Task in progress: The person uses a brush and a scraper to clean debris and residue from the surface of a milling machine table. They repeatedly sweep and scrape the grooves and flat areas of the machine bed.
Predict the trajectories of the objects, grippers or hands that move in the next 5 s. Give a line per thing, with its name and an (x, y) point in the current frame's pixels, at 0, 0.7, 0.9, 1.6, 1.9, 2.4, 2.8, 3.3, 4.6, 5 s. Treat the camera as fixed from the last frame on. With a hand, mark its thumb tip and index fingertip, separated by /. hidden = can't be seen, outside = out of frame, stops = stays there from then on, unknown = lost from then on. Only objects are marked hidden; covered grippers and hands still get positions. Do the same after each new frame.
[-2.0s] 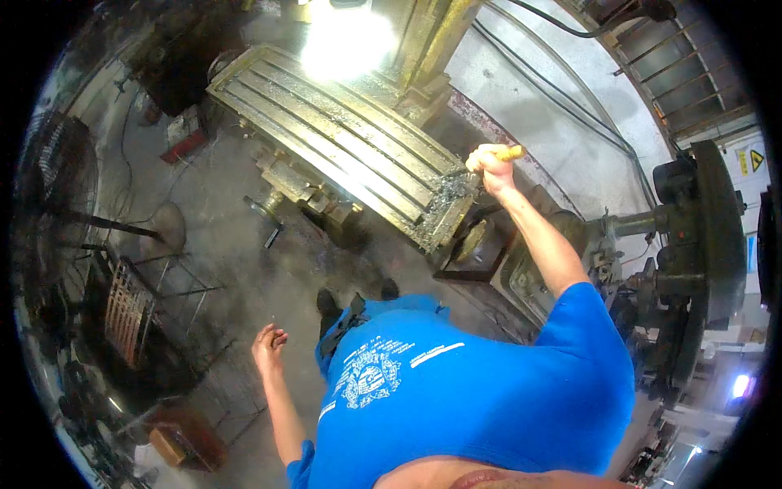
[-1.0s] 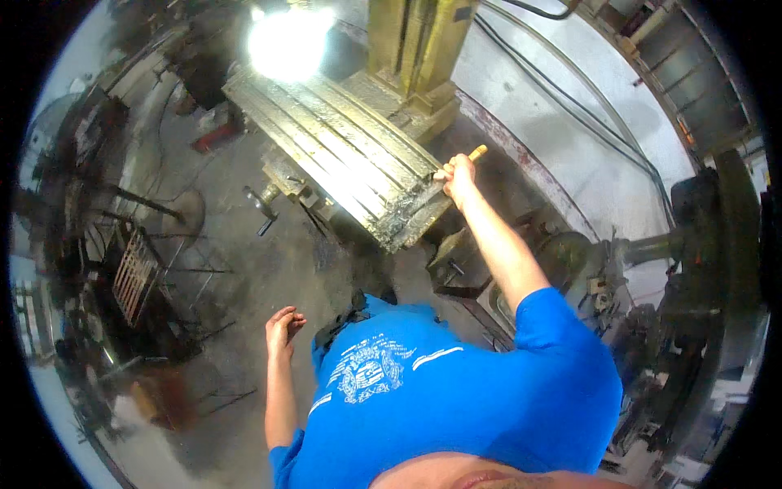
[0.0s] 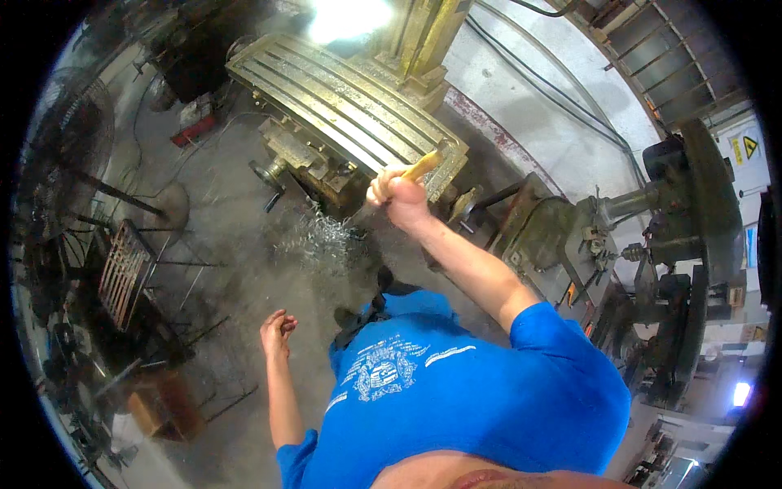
flat metal file with yellow wooden handle: (391, 188) (464, 155) (449, 169) (332, 225) (414, 155) (466, 152) (468, 157) (466, 152) (452, 137) (459, 150)
left hand: (281, 316)/(284, 311) (286, 330)/(286, 323) (290, 317)/(289, 311) (312, 271)/(306, 257) (271, 299)/(265, 293) (278, 325)/(274, 315) (290, 322)/(286, 311) (292, 331)/(287, 321) (294, 337)/(290, 328) (296, 337)/(292, 329)
right hand: (389, 181)/(393, 189) (472, 139)/(478, 149) (455, 154)/(454, 171) (338, 218)/(349, 219) (445, 129)/(437, 148) (479, 131)/(484, 140) (480, 139)/(484, 150) (473, 138)/(481, 149) (455, 130)/(456, 138) (467, 138)/(471, 146)

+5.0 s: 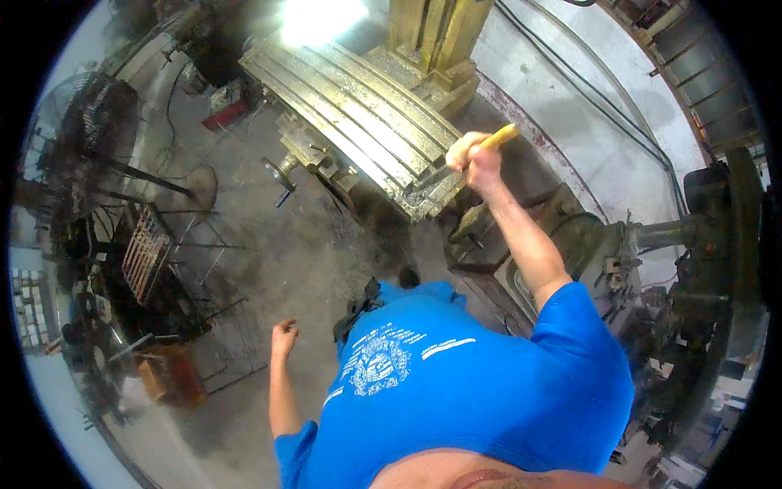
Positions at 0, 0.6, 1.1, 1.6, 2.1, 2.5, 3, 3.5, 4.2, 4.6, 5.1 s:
flat metal file with yellow wooden handle: (459, 161) (473, 157) (475, 167) (473, 162) (468, 167) (466, 184) (425, 160) (443, 151) (393, 121) (427, 154) (322, 73)
left hand: (295, 330)/(294, 321) (293, 326)/(292, 316) (292, 332)/(292, 322) (290, 322)/(289, 312) (291, 325)/(292, 316) (297, 328)/(296, 318) (295, 332)/(294, 322) (272, 325)/(274, 316) (278, 279)/(280, 272) (286, 265)/(289, 258) (244, 257)/(248, 252)
right hand: (468, 149)/(474, 157) (479, 136)/(487, 149) (487, 148)/(491, 163) (480, 144)/(488, 158) (474, 147)/(484, 163) (477, 167)/(485, 180) (446, 135)/(453, 155) (455, 158)/(452, 129) (406, 137)/(402, 123) (453, 167)/(436, 157) (331, 63)/(329, 70)

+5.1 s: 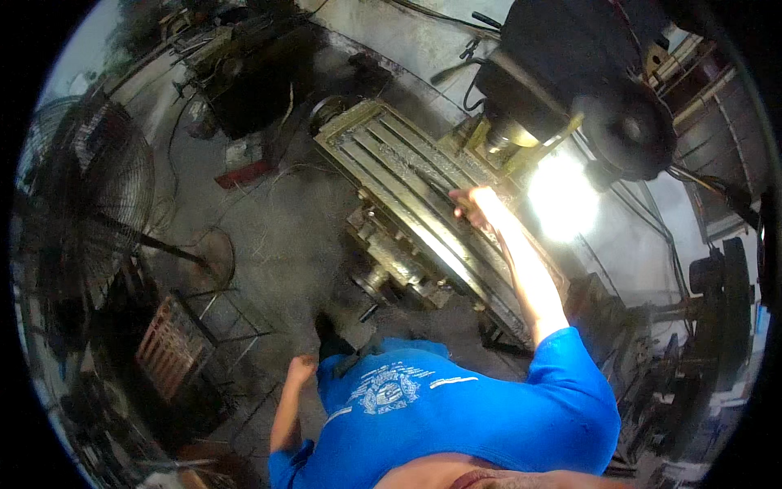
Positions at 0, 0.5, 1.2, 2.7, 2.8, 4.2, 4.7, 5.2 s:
flat metal file with yellow wooden handle: (450, 197) (426, 168) (382, 179) (563, 309) (566, 306) (415, 144) (408, 106) (385, 103)
left hand: (312, 366)/(313, 359) (260, 320)/(262, 314) (272, 293)/(277, 288) (248, 203)/(249, 196) (247, 207)/(247, 201) (242, 272)/(241, 262) (253, 254)/(256, 249) (240, 277)/(244, 275)
right hand: (466, 191)/(454, 193) (443, 167)/(428, 167) (391, 198)/(388, 185) (570, 333)/(563, 327) (575, 327)/(567, 323) (427, 155)/(432, 156) (409, 111)/(416, 111) (390, 111)/(394, 109)

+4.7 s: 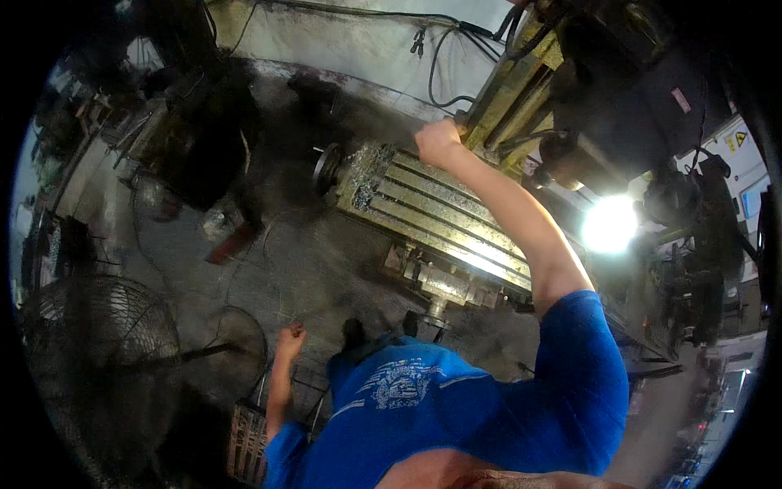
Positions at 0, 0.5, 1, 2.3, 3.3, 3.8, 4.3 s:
flat metal file with yellow wooden handle: (425, 144) (404, 148) (407, 169) (390, 164) (434, 208) (419, 212) (414, 185)
left hand: (304, 333)/(302, 326) (299, 358)/(300, 354) (288, 350)/(289, 346) (305, 396)/(305, 392) (298, 392)/(298, 386) stops
right hand: (430, 150)/(434, 147) (414, 157)/(417, 152) (414, 184)/(418, 178) (406, 171)/(405, 163) (449, 215)/(454, 211) (418, 213)/(428, 209) (414, 199)/(417, 193)

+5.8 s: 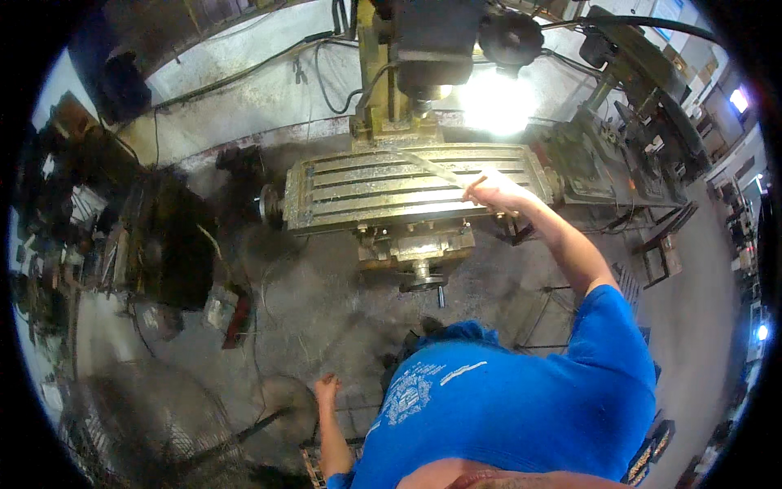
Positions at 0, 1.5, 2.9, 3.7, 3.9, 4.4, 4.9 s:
flat metal file with yellow wooden handle: (452, 178) (490, 123) (411, 128) (476, 133) (458, 130) (458, 141) (454, 132)
left hand: (335, 380)/(333, 374) (466, 363)/(455, 360) (531, 334)/(522, 340) (523, 335)/(514, 339) (531, 330)/(521, 335) (520, 330)/(511, 335) (525, 325)/(518, 329)
right hand: (471, 191)/(470, 199) (494, 127)/(499, 127) (426, 134)/(422, 135) (486, 135)/(489, 133) (469, 134)/(472, 134) (474, 145)/(469, 146) (469, 136)/(459, 135)

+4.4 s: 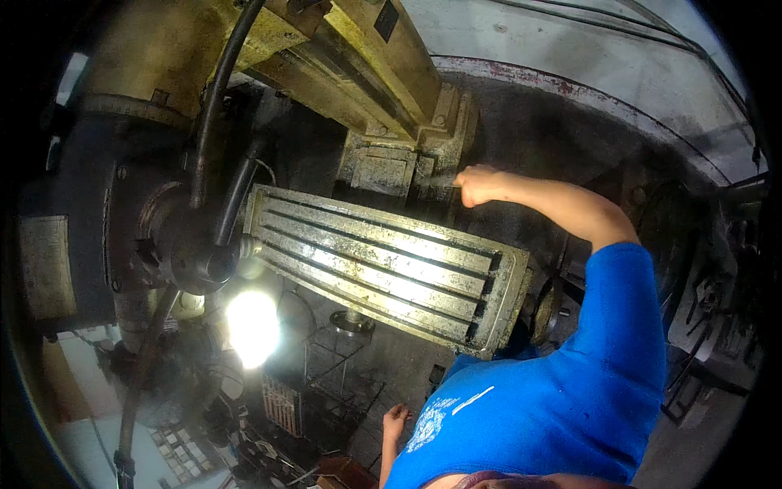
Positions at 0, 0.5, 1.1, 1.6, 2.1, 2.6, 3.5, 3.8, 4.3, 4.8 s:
flat metal file with yellow wooden handle: (452, 181) (462, 157) (451, 167) (464, 171) (476, 180) (475, 181) (521, 229) (529, 271) (541, 334) (516, 333)
left hand: (406, 410)/(402, 404) (412, 410)/(411, 406) (409, 412)/(408, 406) (411, 414)/(409, 407) (409, 406)/(407, 400) (418, 411)/(415, 405) (414, 399)/(413, 391) (424, 358)/(423, 346) (427, 291)/(423, 286) (431, 290)/(430, 286)
right hand: (473, 195)/(472, 190) (481, 171)/(474, 160) (468, 175)/(467, 172) (479, 189)/(487, 187) (492, 191)/(500, 190) (492, 193)/(496, 194) (541, 249)/(526, 221) (552, 298)/(540, 262) (561, 383)/(556, 337) (543, 383)/(534, 343)

